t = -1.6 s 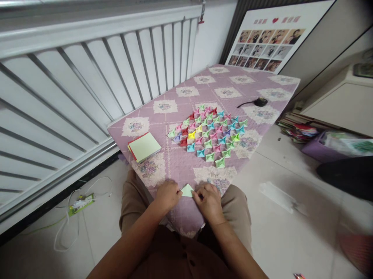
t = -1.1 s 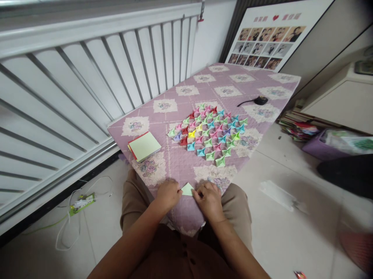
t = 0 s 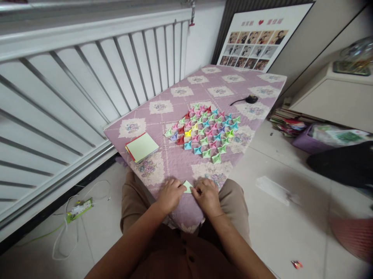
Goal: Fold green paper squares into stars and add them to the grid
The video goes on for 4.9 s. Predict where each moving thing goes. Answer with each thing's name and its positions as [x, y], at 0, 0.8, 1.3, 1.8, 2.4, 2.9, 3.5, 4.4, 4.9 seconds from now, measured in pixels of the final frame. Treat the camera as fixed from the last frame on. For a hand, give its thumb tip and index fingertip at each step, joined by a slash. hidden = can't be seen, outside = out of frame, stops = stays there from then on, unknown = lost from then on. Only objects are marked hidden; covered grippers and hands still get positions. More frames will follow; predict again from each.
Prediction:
left hand: [182, 191]/[185, 191] [181, 190]/[186, 190] [176, 188]/[182, 187] [177, 190]/[177, 192] [177, 189]/[175, 191] [177, 190]/[176, 189] [185, 203]/[188, 190] stops
right hand: [193, 187]/[197, 192] [190, 193]/[187, 191] [188, 196]/[184, 191] [188, 195]/[184, 191] [189, 195]/[185, 191] [189, 195]/[185, 192] [192, 197]/[187, 193] [186, 181]/[190, 168] [186, 177]/[189, 169]

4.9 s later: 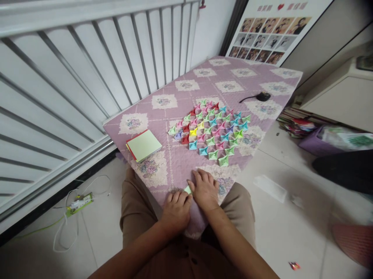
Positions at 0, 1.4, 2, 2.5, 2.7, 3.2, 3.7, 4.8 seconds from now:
left hand: [189, 206]/[192, 196] [180, 207]/[184, 196] [181, 207]/[187, 197] [179, 203]/[183, 197] [182, 198]/[183, 196] [184, 195]/[186, 193] [183, 196]/[186, 192] [183, 194]/[182, 194]
right hand: [190, 180]/[194, 171] [192, 194]/[195, 192] [193, 194]/[195, 192] [193, 194]/[195, 193] [193, 194]/[194, 193] [193, 197]/[192, 191] [193, 196]/[192, 190] [191, 197]/[192, 197]

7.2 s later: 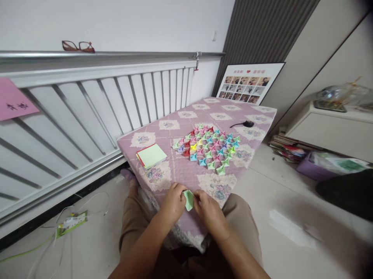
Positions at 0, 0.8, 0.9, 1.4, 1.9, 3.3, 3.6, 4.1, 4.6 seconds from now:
folded light green paper: [189, 200] [190, 199] [190, 199] [193, 200] [193, 197] [193, 202] stops
left hand: [181, 195]/[188, 194] [186, 197]/[189, 189] [186, 197]/[189, 190] [189, 201]/[187, 202] [192, 199]/[188, 187] [192, 208]/[195, 211] [194, 209]/[196, 212] [194, 213]/[197, 214] [191, 211]/[192, 215]
right hand: [195, 198]/[192, 196] [193, 205]/[191, 208] [194, 206]/[193, 209] [196, 201]/[197, 208] [197, 196]/[199, 204] [198, 198]/[201, 200] [199, 198]/[199, 201] [199, 195]/[201, 195] [196, 196]/[196, 193]

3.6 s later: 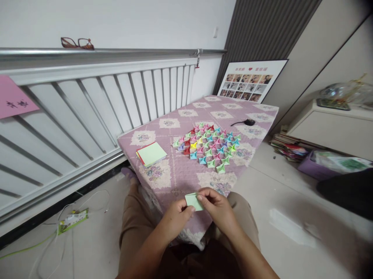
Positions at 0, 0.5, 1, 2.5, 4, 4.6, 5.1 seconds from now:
folded light green paper: [194, 201] [194, 203] [192, 202] [189, 204] [185, 195] [188, 193] [190, 195]
left hand: [193, 207]/[195, 210] [193, 210]/[196, 212] [190, 209]/[192, 212] [185, 201]/[184, 205] [185, 204]/[185, 207] [188, 200]/[188, 202] [192, 204]/[192, 205]
right hand: [198, 195]/[199, 199] [198, 193]/[200, 193] [195, 194]/[195, 191] [190, 195]/[193, 202] [187, 199]/[189, 203] [192, 194]/[195, 203] [195, 192]/[196, 197]

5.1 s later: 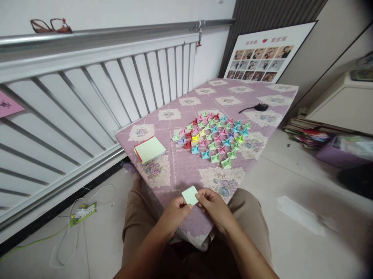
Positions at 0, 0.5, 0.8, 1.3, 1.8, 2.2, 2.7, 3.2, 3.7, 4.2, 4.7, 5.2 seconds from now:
left hand: [192, 206]/[193, 207] [185, 198]/[187, 195] [184, 197]/[186, 195] [184, 197]/[186, 194] [183, 197]/[185, 196] [185, 196]/[185, 196] [185, 196]/[185, 196] [184, 198]/[185, 197] [184, 199]/[182, 201] [183, 202]/[183, 203] [184, 205]/[185, 204] [184, 208]/[190, 201]
right hand: [195, 193]/[197, 198] [196, 199]/[196, 199] [196, 198]/[195, 198] [196, 199]/[195, 197] [196, 199]/[197, 199] [195, 198]/[195, 199] [193, 195]/[193, 197] [195, 198]/[194, 201] [195, 201]/[196, 205] [196, 204]/[194, 207] [197, 207]/[192, 206] [200, 212]/[192, 204]

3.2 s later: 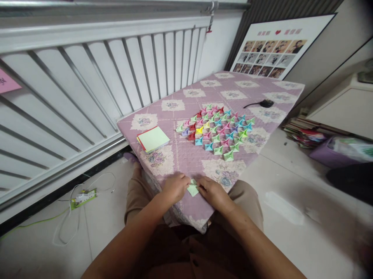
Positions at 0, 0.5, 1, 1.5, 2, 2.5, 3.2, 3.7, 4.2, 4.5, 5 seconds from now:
left hand: [188, 186]/[188, 185] [188, 187]/[186, 189] [187, 190]/[187, 191] [188, 192]/[188, 191] [188, 196]/[193, 189] [187, 196]/[191, 187] [186, 194]/[189, 187] [182, 193]/[185, 185] [189, 202]/[194, 192] [187, 204]/[194, 195] [190, 199]/[193, 195]
right hand: [199, 186]/[198, 189] [199, 189]/[199, 193] [199, 192]/[197, 195] [200, 194]/[196, 194] [203, 199]/[195, 192] [195, 202]/[194, 188] [195, 201]/[195, 187] [193, 205]/[193, 190] [196, 204]/[194, 191] [198, 203]/[196, 192] [198, 188]/[200, 184]

